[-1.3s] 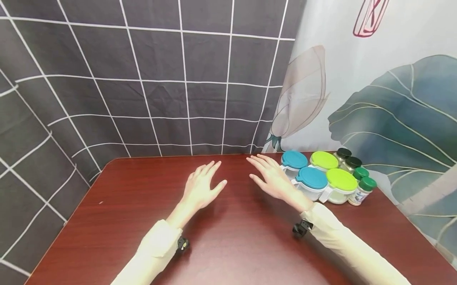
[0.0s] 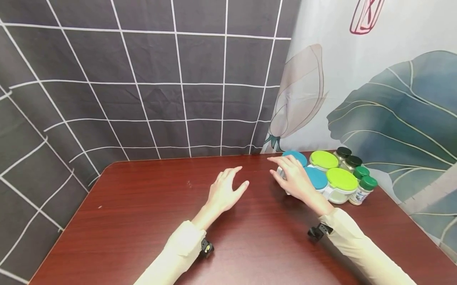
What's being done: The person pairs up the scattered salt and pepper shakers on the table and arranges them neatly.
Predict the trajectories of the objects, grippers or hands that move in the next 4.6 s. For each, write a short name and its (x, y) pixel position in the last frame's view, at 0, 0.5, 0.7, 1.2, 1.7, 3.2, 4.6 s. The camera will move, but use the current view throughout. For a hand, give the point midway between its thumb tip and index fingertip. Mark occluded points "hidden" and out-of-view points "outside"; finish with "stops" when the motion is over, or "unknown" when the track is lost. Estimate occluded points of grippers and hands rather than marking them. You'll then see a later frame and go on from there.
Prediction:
left hand: (248, 175) (256, 174) (259, 174) (265, 175) (272, 175) (292, 174) (300, 178)
right hand: (273, 165) (282, 163) (286, 163) (295, 161) (305, 159) (329, 154) (352, 151)

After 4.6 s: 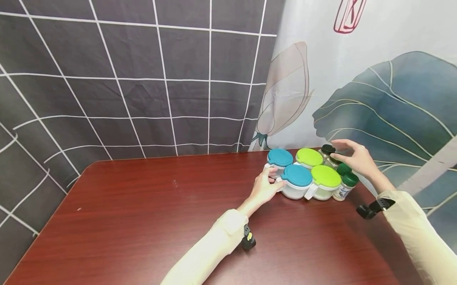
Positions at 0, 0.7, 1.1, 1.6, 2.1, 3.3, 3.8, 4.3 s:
right hand: (336, 149) (346, 151) (346, 152) (344, 158) (343, 158) (349, 158) unknown

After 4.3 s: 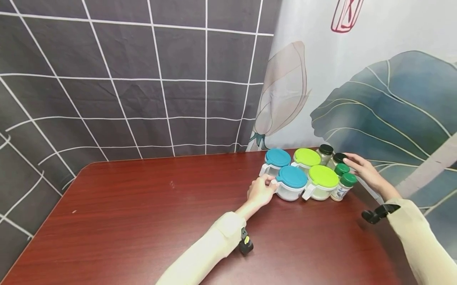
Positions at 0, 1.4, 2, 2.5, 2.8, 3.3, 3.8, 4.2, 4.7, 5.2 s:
white seasoning pot with blue lid: (291, 183) (290, 183) (290, 183) (290, 184) (289, 185) (288, 186) (288, 184) (286, 186) (284, 185) (282, 184)
glass shaker with black cap: (337, 162) hidden (342, 163) (346, 163) (352, 163) (355, 160) (355, 158) (359, 156) (360, 154) (362, 153)
left hand: (281, 181) (279, 180) (280, 181) (279, 184) (279, 184) (278, 185) (276, 184) (275, 185) (271, 184) (268, 183)

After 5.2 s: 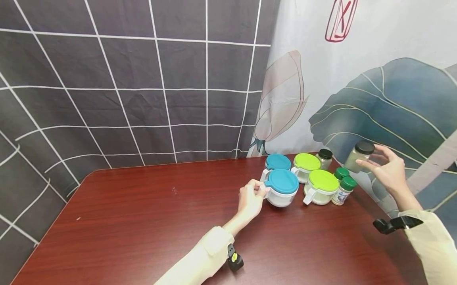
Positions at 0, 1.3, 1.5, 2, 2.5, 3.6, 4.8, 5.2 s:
white seasoning pot with blue lid: (282, 188) (272, 186) (270, 185) (264, 184) (258, 185) (243, 184) (229, 186) (223, 185)
glass shaker with black cap: (360, 156) (346, 155) (342, 156) (336, 158) (330, 158) (318, 160) (300, 166) (294, 167)
left hand: (269, 187) (259, 186) (257, 186) (252, 185) (246, 186) (232, 187) (217, 189) (211, 189)
right hand: (369, 152) (353, 153) (350, 154) (344, 155) (339, 156) (325, 159) (308, 162) (302, 164)

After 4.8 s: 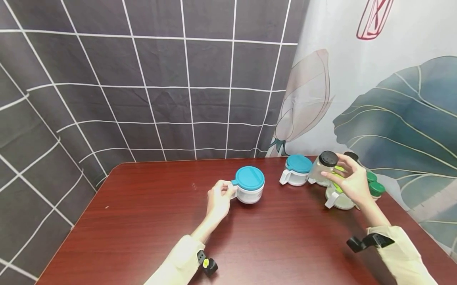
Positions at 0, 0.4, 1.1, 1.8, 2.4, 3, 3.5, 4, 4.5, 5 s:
white seasoning pot with blue lid: (249, 184) (244, 184) (238, 184) (230, 183) (225, 184) (215, 182) (208, 181) (200, 179) (197, 176) (195, 175)
glass shaker with black cap: (323, 168) (317, 169) (305, 171) (292, 172) (278, 174) (266, 176) (255, 175) (245, 174) (239, 171) (231, 169)
left hand: (237, 187) (232, 187) (225, 187) (218, 187) (212, 188) (202, 186) (195, 185) (188, 183) (185, 181) (183, 179)
right hand: (332, 165) (326, 166) (313, 169) (298, 170) (285, 171) (272, 173) (260, 173) (250, 171) (244, 169) (236, 167)

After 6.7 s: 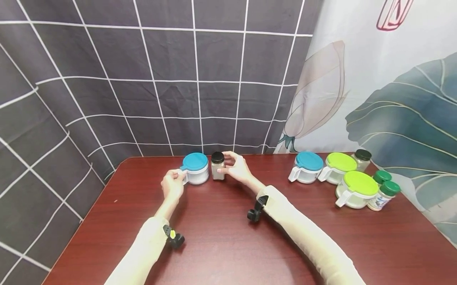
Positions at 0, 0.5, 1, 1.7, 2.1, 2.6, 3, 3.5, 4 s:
white seasoning pot with blue lid: (196, 169) (195, 169) (195, 168) (190, 166) (189, 166) (188, 165) (187, 165) (184, 166) (183, 166)
glass shaker with black cap: (218, 165) (217, 166) (214, 166) (209, 163) (207, 163) (207, 162) (205, 163) (202, 164) (201, 164)
left hand: (185, 172) (184, 172) (184, 172) (179, 170) (178, 170) (177, 170) (176, 170) (172, 171) (171, 172)
right hand: (222, 163) (220, 163) (219, 163) (212, 160) (211, 160) (210, 160) (210, 160) (206, 161) (205, 162)

